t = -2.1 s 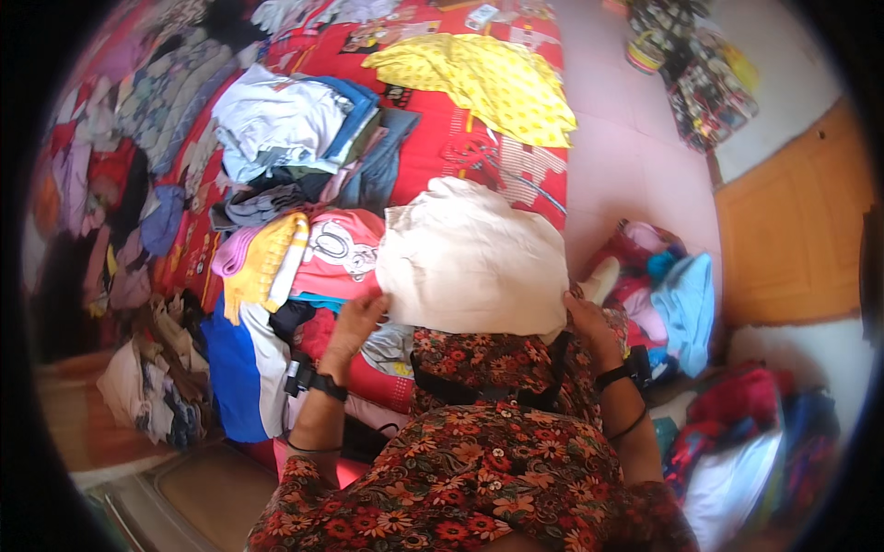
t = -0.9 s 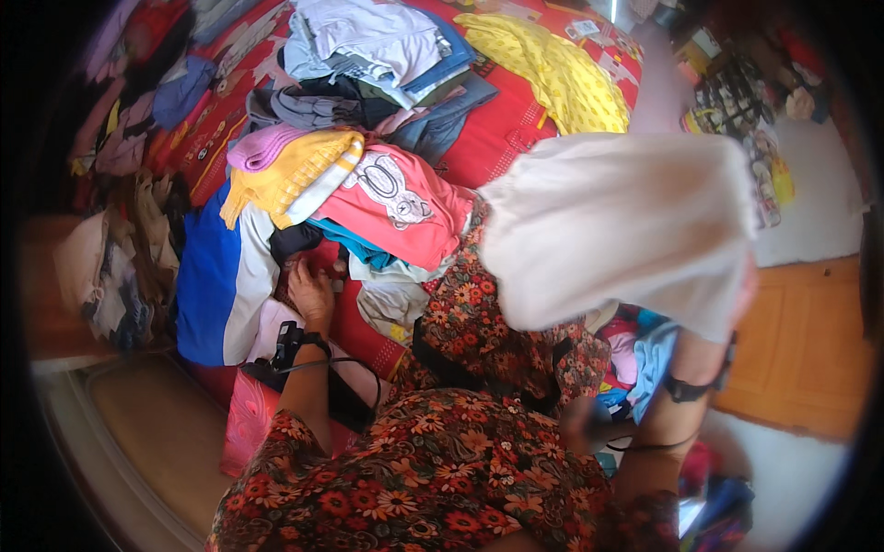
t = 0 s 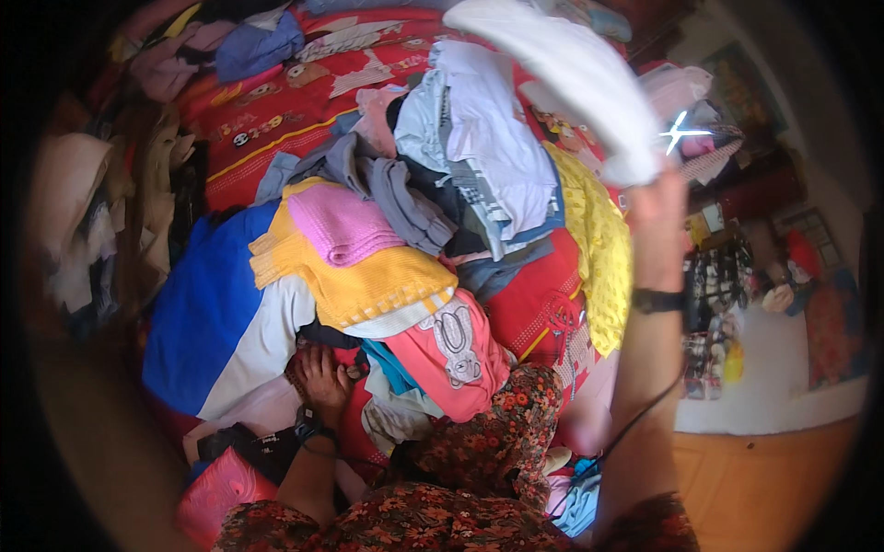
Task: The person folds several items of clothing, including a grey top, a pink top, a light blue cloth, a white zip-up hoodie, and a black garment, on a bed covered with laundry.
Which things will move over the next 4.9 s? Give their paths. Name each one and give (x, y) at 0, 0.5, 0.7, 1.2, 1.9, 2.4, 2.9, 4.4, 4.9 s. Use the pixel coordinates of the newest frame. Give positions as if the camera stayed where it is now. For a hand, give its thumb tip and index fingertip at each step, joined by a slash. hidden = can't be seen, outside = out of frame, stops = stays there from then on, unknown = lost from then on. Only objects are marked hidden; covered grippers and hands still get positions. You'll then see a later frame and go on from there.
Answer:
cream white folded garment: (573, 76) (492, 122) stops
grey pants with yellow lettering: (387, 190) (387, 190) (388, 185) (531, 344) (514, 444) (527, 452) (486, 449) (530, 472) (623, 537)
left hand: (341, 367)/(326, 347) (343, 370)/(327, 350) (345, 369)/(329, 349) (336, 364)/(321, 348) (404, 410)/(401, 397) (468, 365)/(483, 357) (451, 465)/(475, 451) (566, 361)/(554, 340) (543, 470)/(514, 477)
right hand: (654, 142)/(643, 125) (475, 222)/(491, 204) (422, 237)/(431, 217) (683, 421)/(679, 395) (588, 516)/(581, 499) (581, 522)/(583, 510) (543, 541)/(540, 534) (541, 547)/(534, 535) outside

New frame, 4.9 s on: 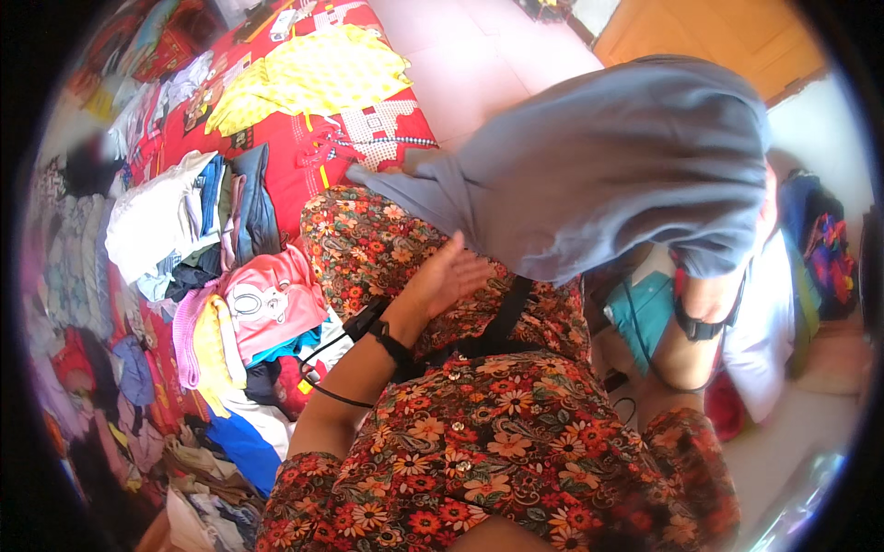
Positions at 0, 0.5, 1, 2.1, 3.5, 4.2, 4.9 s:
grey pants with yellow lettering: (594, 179) (710, 176) (673, 128) (389, 265) (373, 291) (411, 304) (370, 270)
left hand: (455, 230)/(478, 254) (528, 215)/(551, 217) (488, 200)/(509, 192) (305, 346)/(309, 342) (254, 390)/(249, 380) (229, 446)/(229, 442) (257, 326)/(257, 323)
right hand: (747, 170)/(731, 145) (770, 133)/(744, 96) (768, 101)/(730, 58) (542, 206)/(542, 200) (552, 280)/(548, 263) (609, 302)/(611, 288) (530, 211)/(534, 200)

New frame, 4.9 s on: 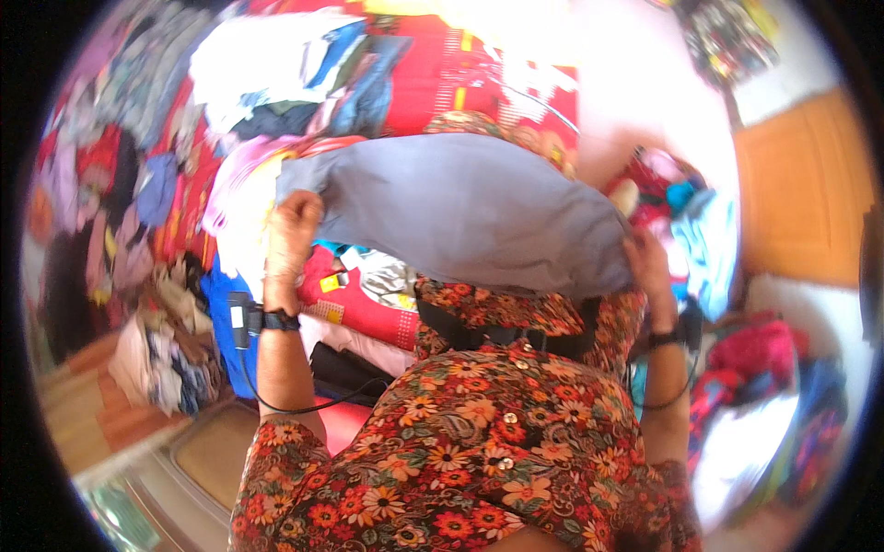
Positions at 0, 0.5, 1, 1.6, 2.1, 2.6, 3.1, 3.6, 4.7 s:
grey pants with yellow lettering: (463, 210) (441, 204) (451, 196) (444, 216) (527, 207) (558, 230) (561, 241) (464, 228) (347, 468)
left hand: (318, 203)/(318, 200) (345, 213)/(356, 221) (364, 190)/(373, 196) (346, 212)/(354, 214) (486, 154)/(475, 156) (496, 213)/(491, 192) (466, 205)/(468, 186) (323, 234)/(325, 219) (287, 453)/(280, 442)
right hand: (627, 243)/(635, 235) (623, 252)/(630, 244) (627, 249)/(632, 243) (622, 256)/(627, 246) (609, 256)/(618, 248) (608, 257)/(617, 249) (592, 256)/(610, 245) (558, 223)/(544, 219) (406, 386)/(408, 378)

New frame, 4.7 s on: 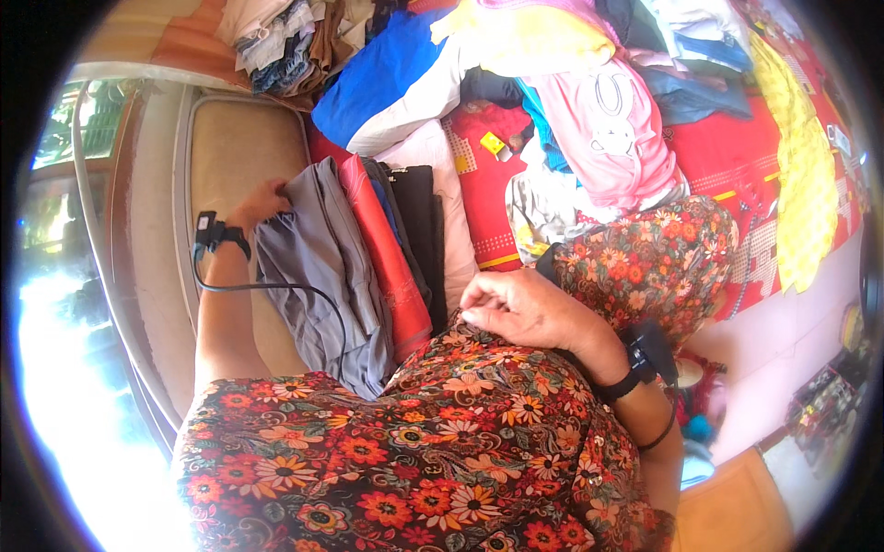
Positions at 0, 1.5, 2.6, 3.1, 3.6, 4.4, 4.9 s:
grey pants with yellow lettering: (320, 276) (319, 192) stops
pink and yellow knit sweaters: (532, 28) (513, 13) (607, 233) (715, 211) (403, 18) (298, 281) (298, 281)
left hand: (286, 200)/(291, 185) (502, 34)/(505, 10) (542, 307)/(594, 306) (604, 320)/(648, 297) (643, 382)/(655, 379) (647, 344)/(662, 340) (626, 331)/(635, 323)
right hand: (465, 317)/(470, 307) (598, 282)/(587, 283) (645, 263)/(638, 239) (748, 227)/(763, 201) (444, 12)/outside (634, 226)/(612, 217) (665, 270)/(672, 261)

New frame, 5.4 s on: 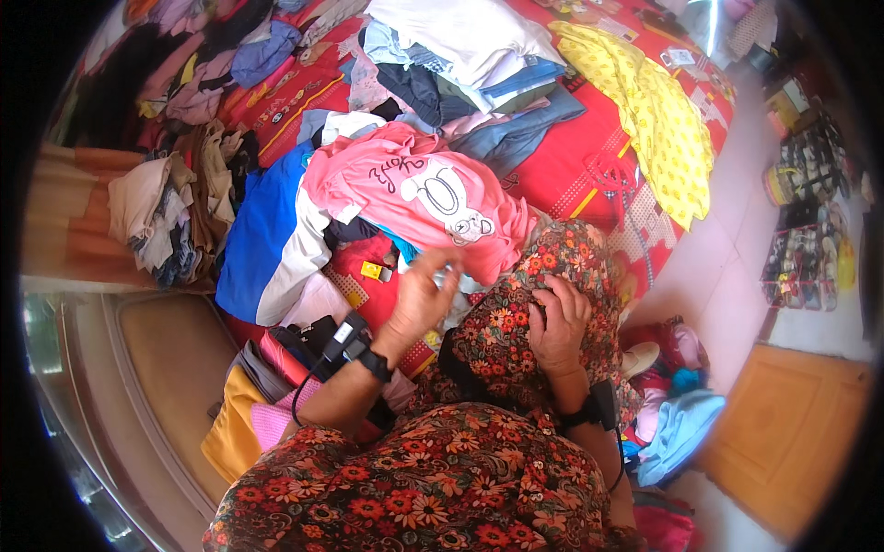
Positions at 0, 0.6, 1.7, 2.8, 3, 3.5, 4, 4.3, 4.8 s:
pink bear top with white dotted sleeves: (425, 196) (425, 196) (501, 185) (684, 373) (645, 351) (600, 318) (744, 278) (734, 297) (715, 245)
left hand: (461, 270)/(464, 255) (462, 273)/(467, 235) (415, 37)/(495, 19) (745, 324)/(770, 293) (714, 213)/(751, 189) (476, 14)/outside outside outside outside
right hand: (535, 305)/(540, 292) (529, 303)/(536, 290) (580, 288)/(602, 257) (799, 372)/(792, 329) (769, 401)/(740, 372) (805, 455)/(810, 419) unknown

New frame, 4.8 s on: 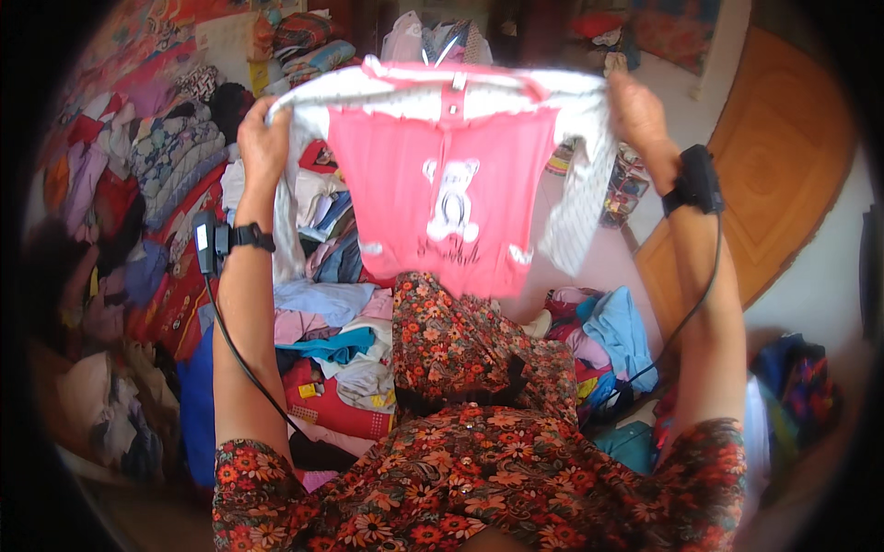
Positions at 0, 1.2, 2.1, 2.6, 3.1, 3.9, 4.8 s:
pink bear top with white dotted sleeves: (445, 179) (450, 338) (442, 337) (438, 336) (438, 320) (438, 323) (436, 300)
left hand: (284, 110)/(281, 103) (340, 402)/(345, 395) (326, 321)/(324, 323) (347, 315)/(333, 317) (278, 312)/(288, 304) (395, 411)/(416, 370) (357, 348)/(366, 335)
right hand: (616, 93)/(615, 89) (572, 390)/(569, 393) (609, 343)/(597, 341) (483, 375)/(478, 363) (510, 358)/(503, 358) (509, 379)/(493, 347) (529, 339)/(521, 328)

